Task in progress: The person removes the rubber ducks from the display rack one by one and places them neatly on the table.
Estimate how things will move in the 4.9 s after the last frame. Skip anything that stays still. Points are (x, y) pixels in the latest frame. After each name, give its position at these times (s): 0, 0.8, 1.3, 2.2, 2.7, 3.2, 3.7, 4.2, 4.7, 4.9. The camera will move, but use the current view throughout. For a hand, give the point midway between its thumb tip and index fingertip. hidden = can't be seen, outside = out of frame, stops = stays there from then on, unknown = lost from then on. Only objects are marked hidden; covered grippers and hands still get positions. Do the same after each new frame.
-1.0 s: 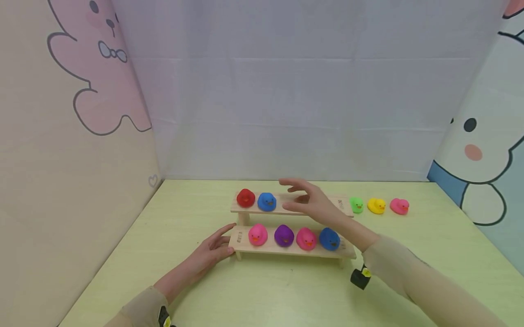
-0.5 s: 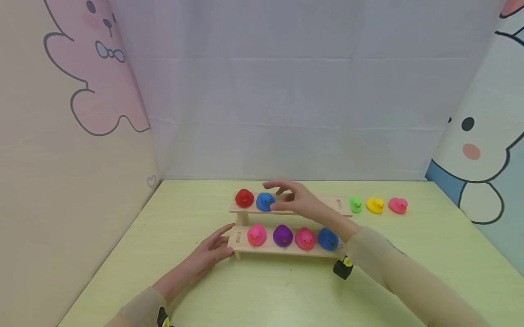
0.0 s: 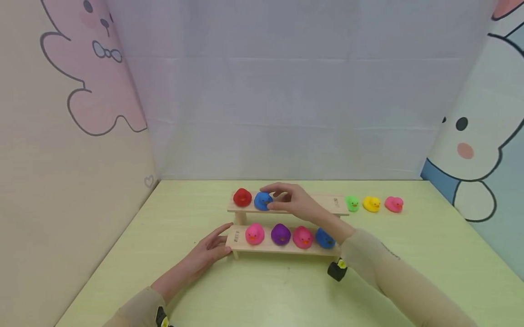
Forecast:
blue rubber duck: (264, 201) (264, 201) (265, 202) (265, 200) (289, 193) (332, 179) (355, 188) (360, 204) (358, 218) (357, 222)
right hand: (263, 199) (263, 199) (263, 198) (265, 198) (292, 192) (337, 178) (358, 186) (362, 202) (360, 216) (359, 221)

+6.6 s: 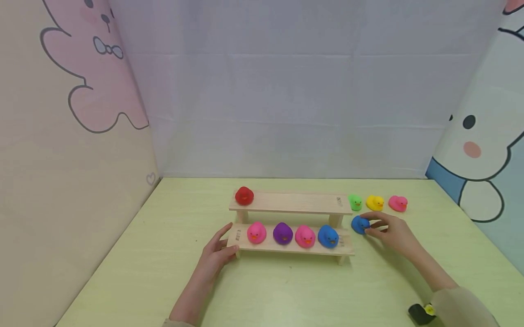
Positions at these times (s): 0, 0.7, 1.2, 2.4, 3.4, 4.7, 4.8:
right hand: (362, 224) (362, 201) (342, 183) (267, 181) (240, 193) stops

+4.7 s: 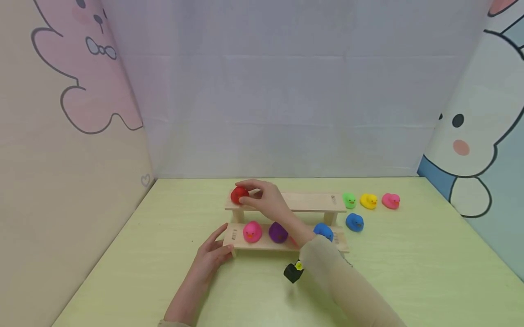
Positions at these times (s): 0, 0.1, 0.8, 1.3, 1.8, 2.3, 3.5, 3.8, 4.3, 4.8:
red rubber duck: (239, 195) (239, 195) (240, 195) (242, 196) (258, 193) (283, 188) (357, 188) (365, 195) (374, 209) (377, 218)
right hand: (236, 193) (236, 193) (236, 192) (239, 192) (255, 191) (282, 186) (358, 187) (366, 193) (375, 206) (377, 217)

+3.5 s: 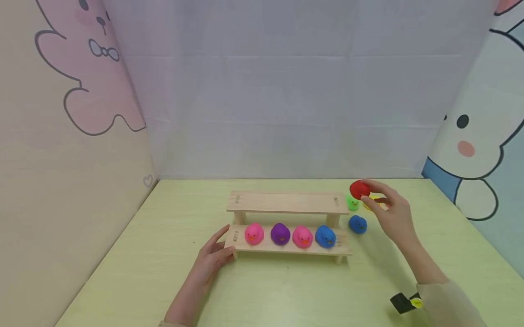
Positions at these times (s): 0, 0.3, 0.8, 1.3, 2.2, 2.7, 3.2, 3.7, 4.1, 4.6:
red rubber duck: (359, 190) (368, 197) (377, 211) (380, 219) (385, 223) stops
right hand: (361, 188) (369, 195) (378, 208) (380, 219) (385, 224) (385, 224) (385, 223) (386, 218) (382, 212) (374, 205)

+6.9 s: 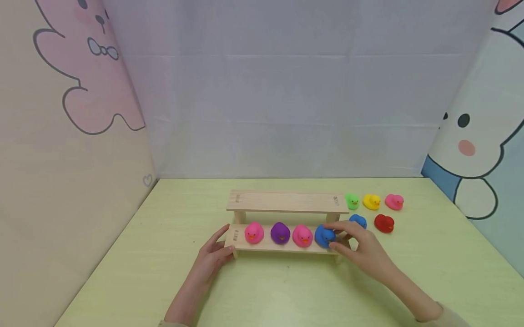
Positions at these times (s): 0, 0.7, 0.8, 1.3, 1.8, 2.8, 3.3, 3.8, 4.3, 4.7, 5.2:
blue rubber duck: (325, 236) (339, 227) (343, 224) (367, 211) (389, 206) (405, 212) (406, 220) stops
right hand: (328, 236) (343, 227) (346, 226) (371, 214) (393, 207) (406, 211) (408, 219) (409, 222) stops

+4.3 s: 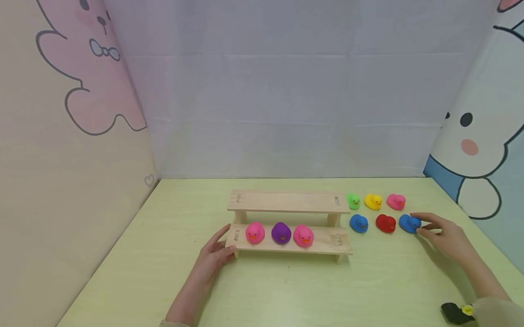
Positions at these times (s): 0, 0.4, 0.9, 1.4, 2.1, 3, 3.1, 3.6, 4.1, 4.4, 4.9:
right hand: (412, 223) (413, 224) (413, 224) (413, 224) (410, 222) (398, 207) (393, 207) (362, 207) (332, 217) (318, 222) (306, 231)

